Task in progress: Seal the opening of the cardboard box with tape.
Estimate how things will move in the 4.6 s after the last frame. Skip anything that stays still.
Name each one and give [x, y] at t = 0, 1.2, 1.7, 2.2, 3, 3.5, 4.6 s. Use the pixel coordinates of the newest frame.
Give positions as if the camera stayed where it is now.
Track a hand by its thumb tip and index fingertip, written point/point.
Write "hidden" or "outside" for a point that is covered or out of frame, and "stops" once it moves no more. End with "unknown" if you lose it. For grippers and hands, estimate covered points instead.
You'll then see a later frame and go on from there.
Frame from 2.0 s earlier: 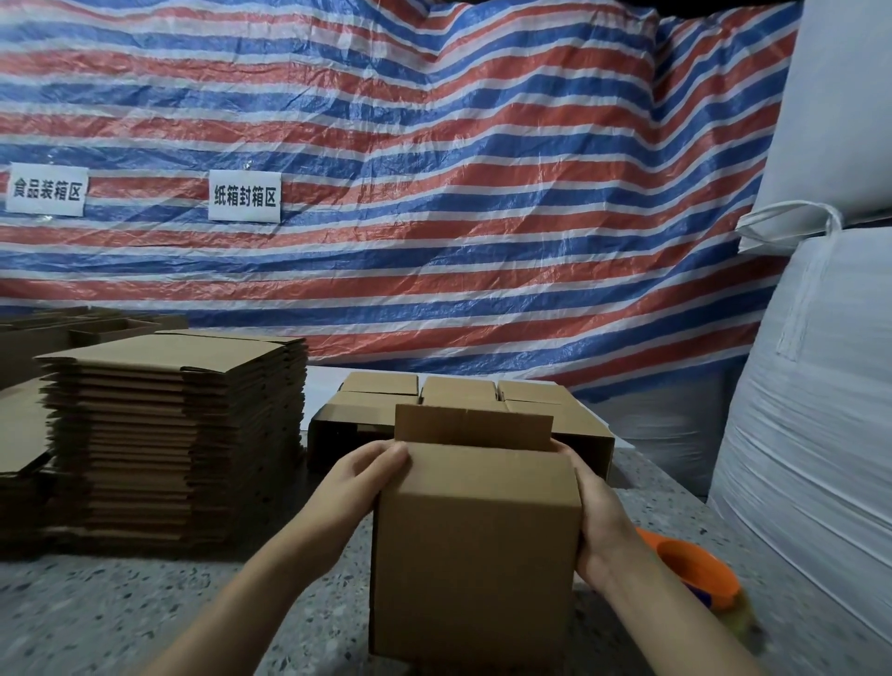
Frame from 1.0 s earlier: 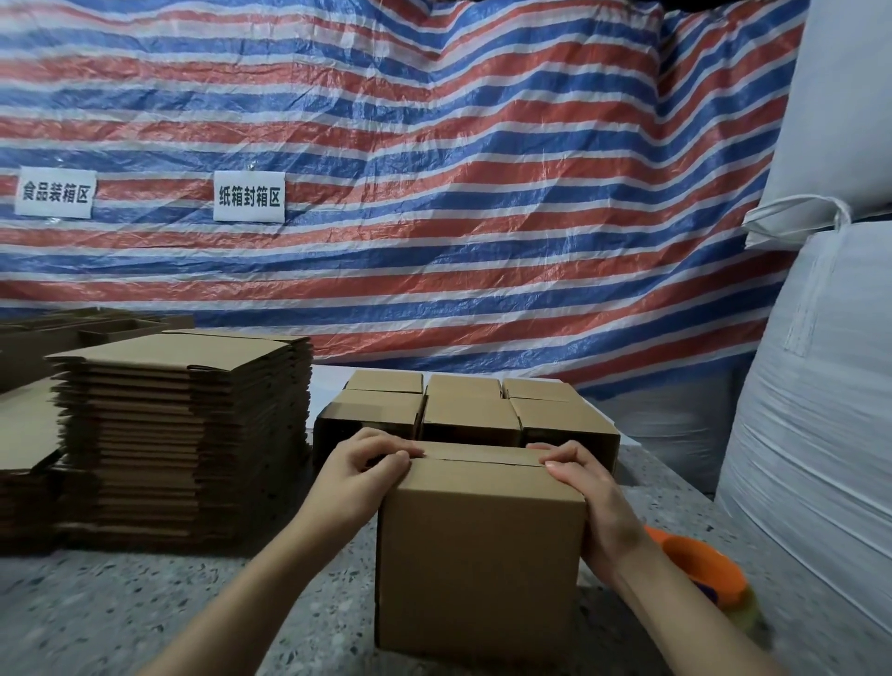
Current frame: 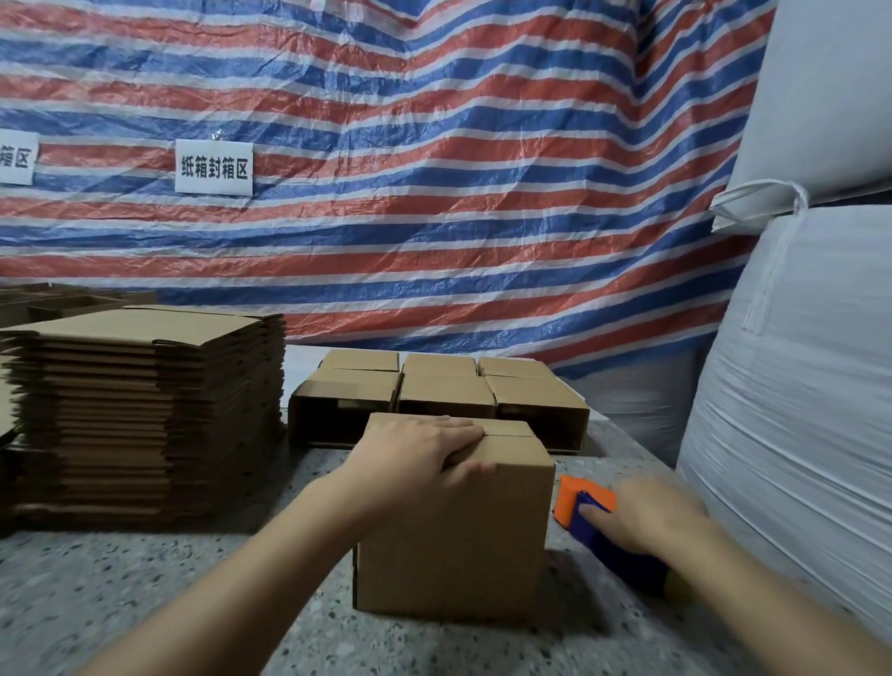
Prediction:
orange and blue tape dispenser: [620, 537] [515, 375] [504, 376] [536, 380] [509, 383] [507, 383] [502, 388]
left hand: [494, 457]/[489, 417] [428, 369]/[456, 392] [415, 371]/[432, 378] [371, 386]/[382, 383] [354, 401]/[340, 430] [349, 408]/[329, 435] [343, 408]/[351, 417]
right hand: [578, 500]/[623, 515] [487, 327]/[503, 363] [473, 333]/[496, 369] [492, 337]/[517, 369] [450, 360]/[489, 372] [443, 361]/[484, 375] [443, 368]/[477, 379]

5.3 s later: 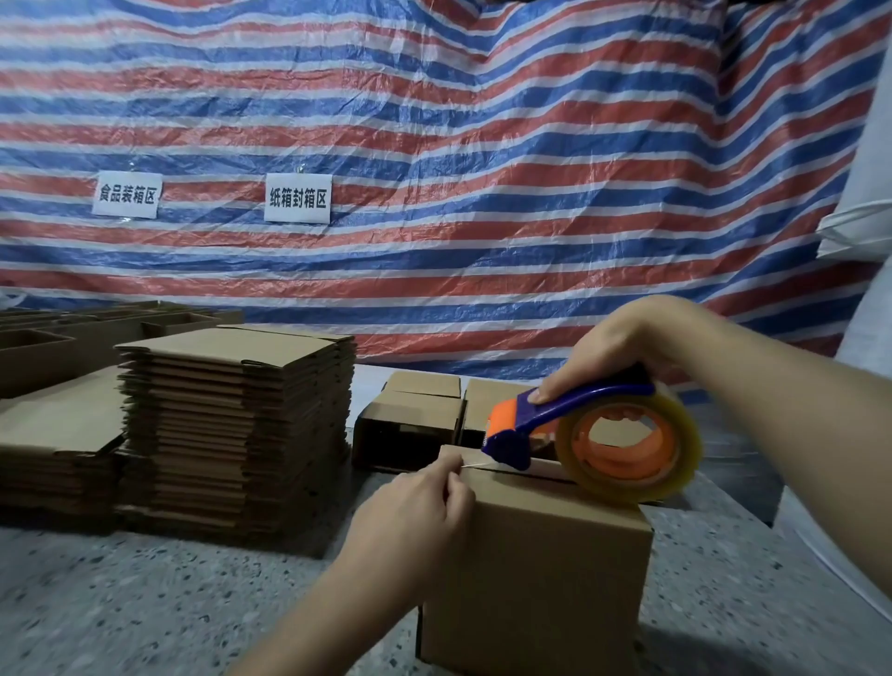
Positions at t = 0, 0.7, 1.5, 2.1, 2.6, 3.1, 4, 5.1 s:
brown cardboard box: [535, 565] [540, 576] [541, 588] [540, 586] [539, 585] [541, 584] [542, 580] [481, 513]
orange and blue tape dispenser: [609, 433] [721, 463] [794, 502] [826, 502] [687, 570] [701, 572] stops
left hand: [457, 464]/[470, 453] [590, 525]/[545, 442] [633, 544]/[593, 444] [658, 548]/[626, 465] [660, 544]/[628, 485] [660, 543]/[627, 483] [647, 521]/[616, 463] [417, 442]/[425, 460]
right hand: [531, 405]/[576, 417] [619, 436]/[664, 449] [677, 457]/[721, 479] [706, 490]/[763, 481] [640, 560]/[684, 570] [677, 470]/[664, 541] [660, 493]/[612, 464] [546, 429]/[540, 468]

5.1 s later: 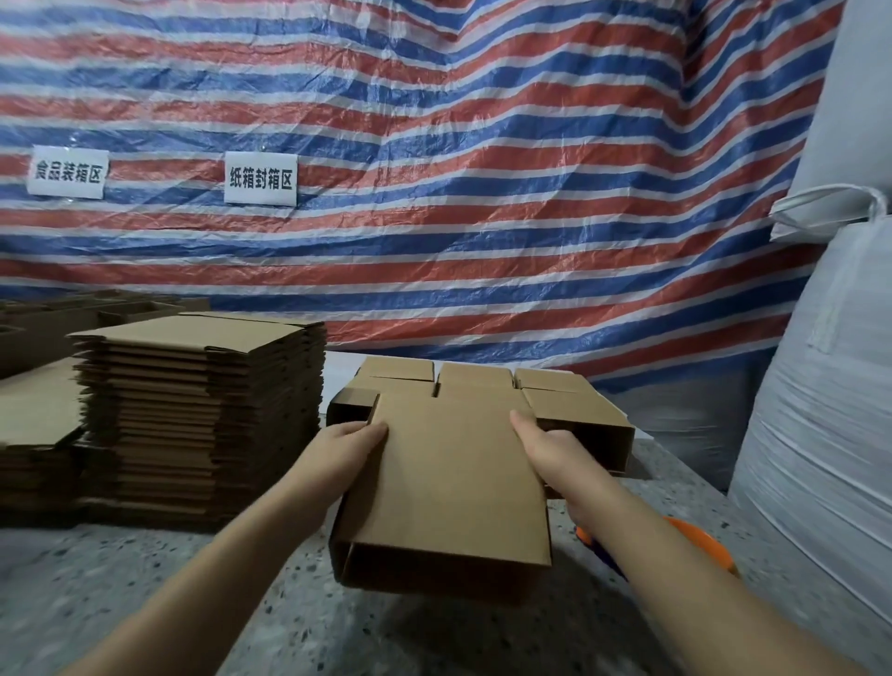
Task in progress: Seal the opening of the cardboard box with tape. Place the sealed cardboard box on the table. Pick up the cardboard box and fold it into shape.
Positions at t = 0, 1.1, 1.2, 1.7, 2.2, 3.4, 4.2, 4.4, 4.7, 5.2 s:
brown cardboard box: [446, 488] [358, 447] [357, 440] [356, 436] [300, 461] stops
brown cardboard box: [199, 330] [199, 330] [199, 330] [199, 330] [187, 330] [361, 266] [488, 405] [489, 464] [487, 518] [489, 523]
left hand: [385, 423]/[394, 441] [312, 431]/[313, 438] [311, 427]/[315, 441] [321, 396]/[320, 388] [291, 326]/[262, 304] [345, 197]/[359, 198] [389, 277]/[386, 302] [410, 353]/[390, 340] [410, 418]/[391, 406] [407, 413]/[379, 407]
right hand: [512, 407]/[507, 444] [414, 445]/[419, 450] [412, 441]/[417, 448] [417, 420]/[428, 439] [414, 357]/[434, 366] [491, 228]/[491, 247] [587, 315]/[569, 319] [591, 380]/[574, 375] [584, 444]/[570, 431] [631, 394]/[565, 399]

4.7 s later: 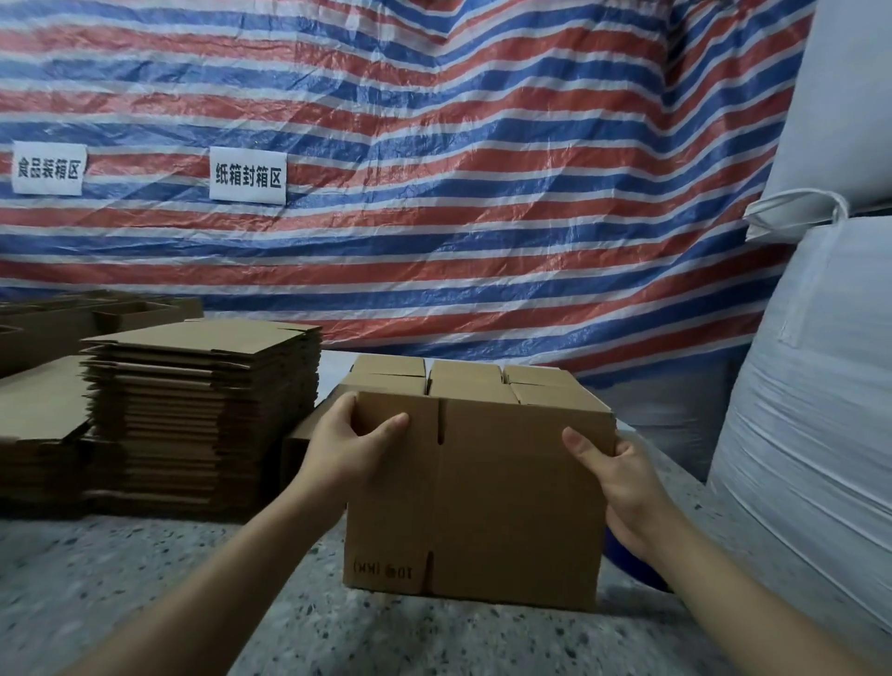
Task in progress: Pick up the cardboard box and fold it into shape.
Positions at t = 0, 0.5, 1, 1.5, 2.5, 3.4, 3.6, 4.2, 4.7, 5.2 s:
brown cardboard box: [477, 499] [479, 503] [479, 518] [485, 523] [488, 522] [488, 524] [488, 524] [486, 529] [487, 531] [485, 540]
left hand: [406, 408]/[388, 398] [402, 404]/[377, 399] [399, 380]/[397, 396] [407, 398]/[435, 431] [443, 435]/[442, 418] [424, 432]/[442, 446] [426, 436]/[438, 439] [425, 433]/[435, 449] [427, 452]/[412, 396] [423, 448]/[424, 445]
right hand: [564, 430]/[553, 419] [606, 384]/[548, 390] [593, 403]/[538, 418] [604, 413]/[535, 423] [597, 439]/[548, 466] [576, 445]/[549, 472] [575, 445]/[550, 469] [561, 440]/[534, 459] [557, 450]/[534, 425] [556, 451]/[545, 455]

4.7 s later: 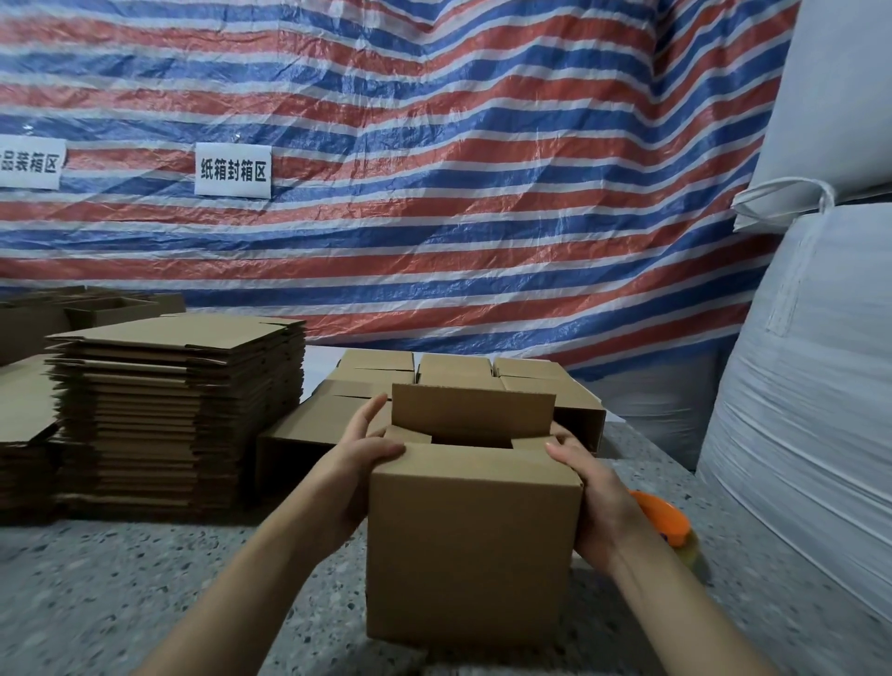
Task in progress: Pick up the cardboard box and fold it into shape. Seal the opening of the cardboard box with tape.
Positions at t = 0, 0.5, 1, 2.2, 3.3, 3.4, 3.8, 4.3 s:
orange and blue tape dispenser: [665, 525] [665, 525] [665, 525] [581, 369] [533, 391] [532, 394] [546, 398] [523, 399]
left hand: [410, 447]/[396, 389] [406, 443]/[408, 440] [489, 449]/[488, 409] [505, 475]/[500, 424] [430, 374]/[443, 380] [417, 377]/[432, 386] [385, 388]/[387, 389] [364, 418]/[369, 431]
right hand: [543, 442]/[521, 418] [543, 443]/[532, 448] [542, 438]/[530, 448] [578, 309]/[573, 361] [504, 333]/[512, 370] [498, 337]/[513, 375] [498, 345]/[522, 378] [464, 353]/[498, 379]

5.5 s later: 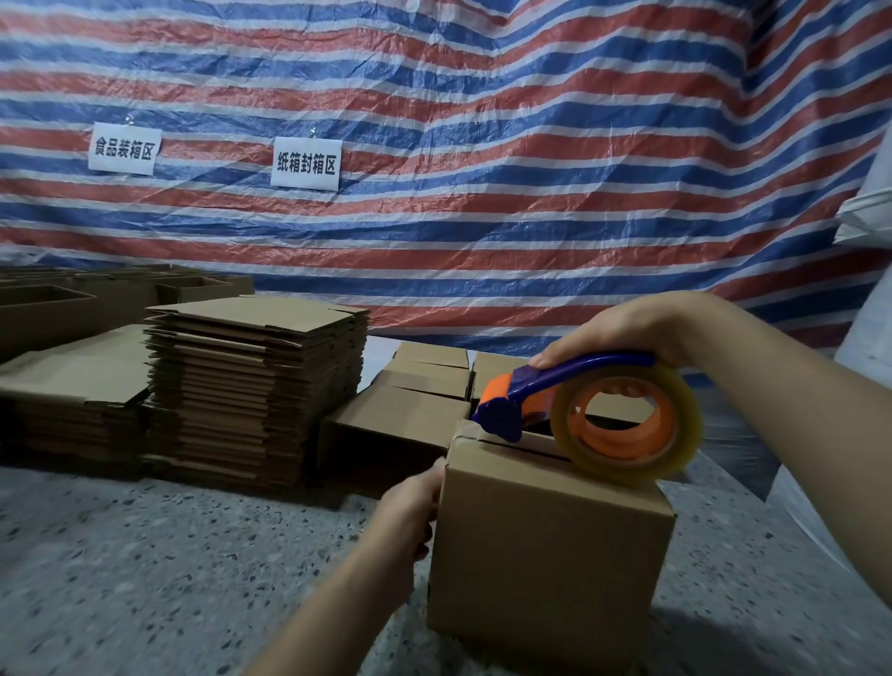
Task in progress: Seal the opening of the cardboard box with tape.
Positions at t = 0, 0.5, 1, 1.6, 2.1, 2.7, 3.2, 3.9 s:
orange and blue tape dispenser: [606, 414] [610, 409] [679, 418] [731, 454] [815, 495] [837, 493] [761, 557] [802, 578]
left hand: [447, 464]/[449, 497] [484, 441]/[466, 395] [488, 441]/[482, 404] [599, 486]/[562, 428] [603, 494]/[563, 453] [678, 529]/[641, 444] [684, 528]/[660, 451] [686, 525]/[658, 462]
right hand: [532, 364]/[558, 386] [529, 360]/[555, 379] [595, 378]/[628, 396] [637, 411]/[665, 436] [706, 445]/[744, 475] [721, 439]/[732, 458] [686, 543]/[728, 530] [667, 462]/[632, 510]

